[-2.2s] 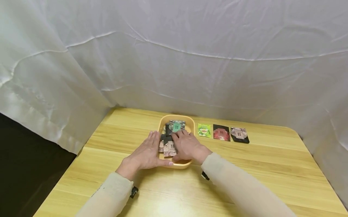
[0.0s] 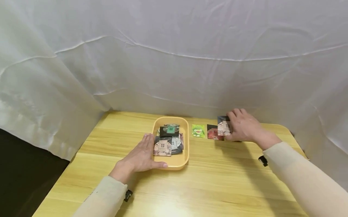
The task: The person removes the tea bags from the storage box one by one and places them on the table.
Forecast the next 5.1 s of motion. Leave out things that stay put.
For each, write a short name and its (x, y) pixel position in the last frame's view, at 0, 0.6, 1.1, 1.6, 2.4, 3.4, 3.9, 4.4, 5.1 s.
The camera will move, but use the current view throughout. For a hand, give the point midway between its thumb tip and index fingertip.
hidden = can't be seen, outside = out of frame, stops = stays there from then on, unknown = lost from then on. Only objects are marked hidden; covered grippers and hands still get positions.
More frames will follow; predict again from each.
black and pale pink tea bag: (225, 126) (252, 131) (250, 134) (249, 134) hidden (249, 136) stops
right hand: (228, 125) (252, 130) (252, 133) (250, 133) unknown

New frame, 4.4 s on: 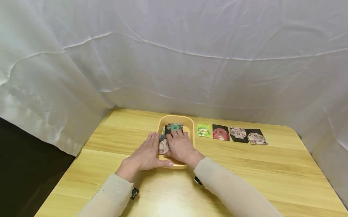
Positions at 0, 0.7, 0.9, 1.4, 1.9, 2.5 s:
black and pale pink tea bag: (164, 145) (168, 146) (170, 147) stops
right hand: (167, 145) (170, 145) (173, 148) (175, 146) (175, 149) (174, 150)

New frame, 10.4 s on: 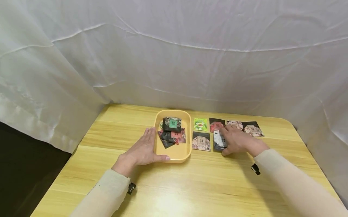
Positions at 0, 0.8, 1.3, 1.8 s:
right hand: (221, 140) (218, 142) (214, 134) (193, 125)

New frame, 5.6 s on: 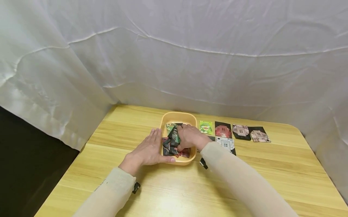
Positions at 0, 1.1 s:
black and green tea bag: (175, 136) (189, 137)
right hand: (179, 138) (189, 137)

